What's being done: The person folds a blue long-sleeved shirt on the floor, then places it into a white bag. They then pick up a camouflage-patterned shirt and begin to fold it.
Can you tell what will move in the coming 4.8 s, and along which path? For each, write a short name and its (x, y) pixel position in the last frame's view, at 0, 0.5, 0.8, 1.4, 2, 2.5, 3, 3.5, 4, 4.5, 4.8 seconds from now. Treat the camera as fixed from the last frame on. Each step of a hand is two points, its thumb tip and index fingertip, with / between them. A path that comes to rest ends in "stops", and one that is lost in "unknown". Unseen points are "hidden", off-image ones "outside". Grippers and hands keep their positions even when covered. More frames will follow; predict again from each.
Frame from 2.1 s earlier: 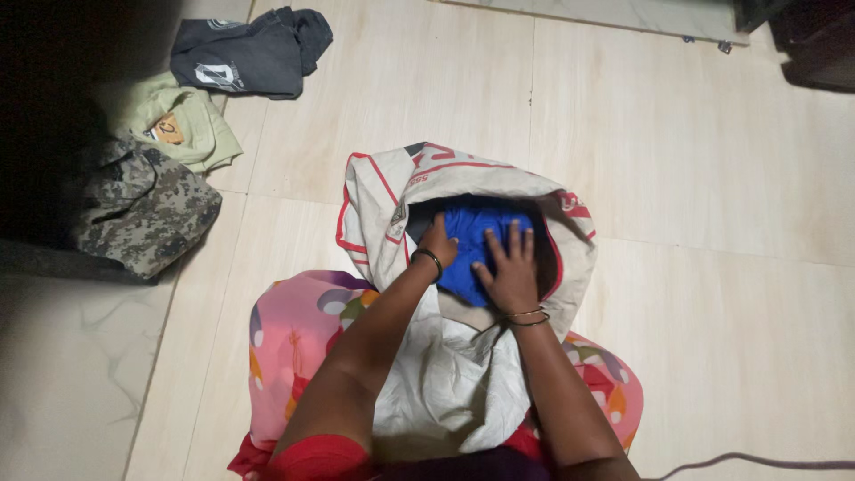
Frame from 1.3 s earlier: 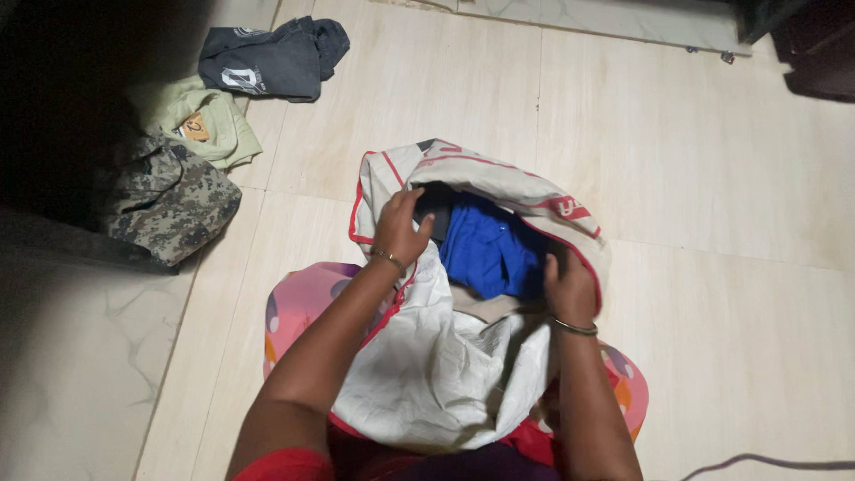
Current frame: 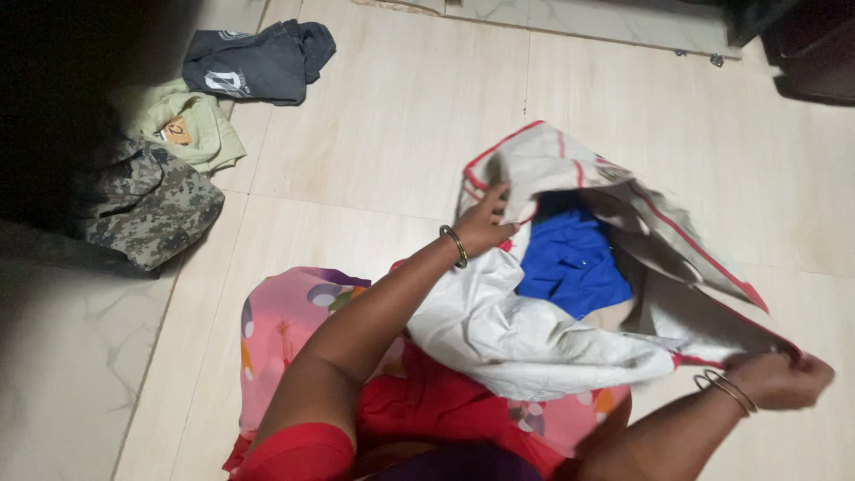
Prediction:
white bag with red trim: (581, 274) (695, 309) (674, 311) (679, 301) (685, 302) (711, 319) stops
blue shirt: (568, 261) (711, 305) (741, 300) stops
camouflage shirt: (151, 207) (151, 207) (151, 207) (157, 159) (135, 68) (354, 209) (415, 232) (490, 266) (461, 258) (578, 250) (499, 246)
left hand: (518, 227)/(505, 179) (473, 274)/(467, 249) (415, 257)/(408, 234) (200, 232)/(166, 204) (158, 153)/(141, 154) (278, 148)/(242, 118) (403, 287)/(379, 254) (421, 258)/(424, 266) (448, 296)/(448, 300) (458, 259)/(476, 233) (391, 212)/(385, 173)
right hand: (785, 367)/(801, 357) (834, 416)/(840, 432) (532, 331)/(570, 286) (613, 293)/(631, 285) (581, 285)/(608, 258) (518, 263)/(525, 249) (469, 295)/(482, 279) (593, 271)/(584, 274) (513, 322)/(520, 322) (699, 258)/(698, 291) (524, 301)/(539, 315)

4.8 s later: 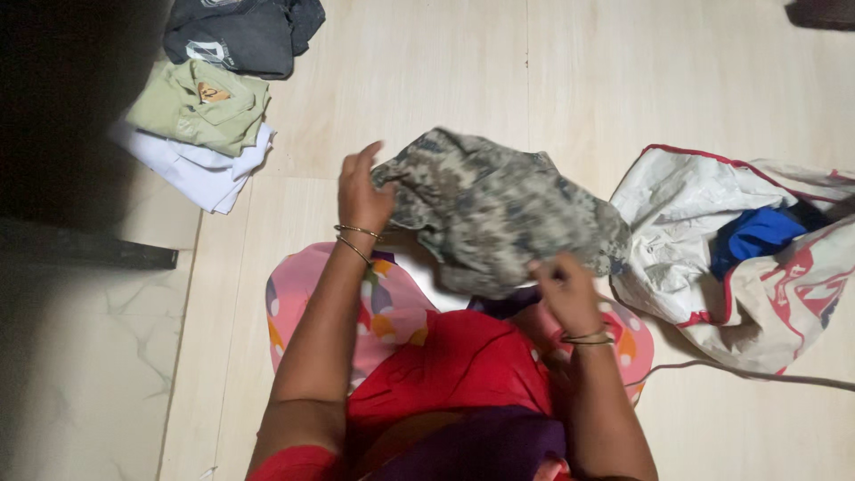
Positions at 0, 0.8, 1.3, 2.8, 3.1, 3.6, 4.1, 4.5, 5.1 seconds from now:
camouflage shirt: (497, 214) (483, 220) (476, 220) (546, 156) (485, 159) (455, 145) stops
left hand: (389, 186)/(379, 146) (423, 278)/(426, 260) (395, 228)/(391, 228) (313, 37)/(297, 8) (429, 226)/(418, 205) (463, 256)/(455, 244) (459, 267)/(452, 259) (458, 262)/(450, 252) (463, 248)/(456, 242)
right hand: (532, 265)/(549, 278) (562, 252)/(567, 245) (535, 253)/(559, 226) (793, 238)/(778, 216) (526, 263)/(524, 277) (479, 272)/(480, 281) (467, 298)/(462, 302) (499, 265)/(511, 258) (479, 266)/(493, 240)

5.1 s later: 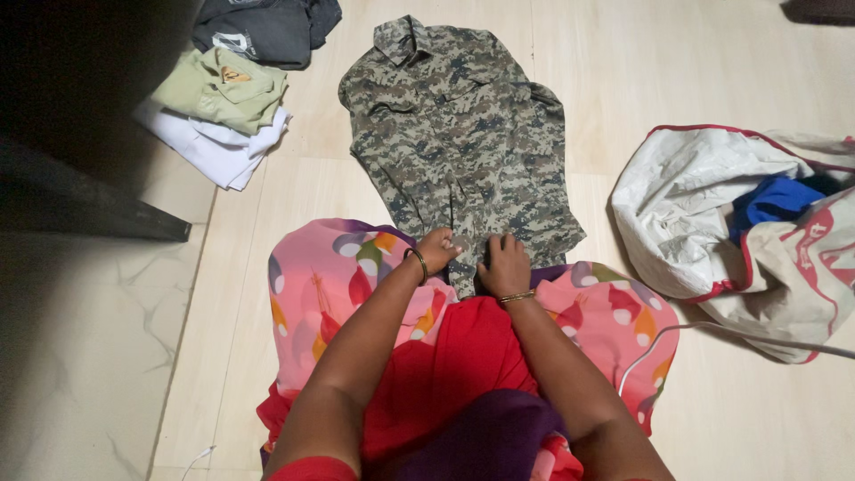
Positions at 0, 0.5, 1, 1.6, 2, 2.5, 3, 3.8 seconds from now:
left hand: (462, 250)/(456, 244) (448, 241)/(442, 224) (465, 237)/(466, 234) (459, 250)/(453, 245) (462, 252)/(460, 250) stops
right hand: (479, 265)/(493, 239) (499, 240)/(499, 234) (478, 255)/(479, 246) (457, 277)/(461, 265) (470, 256)/(469, 249) stops

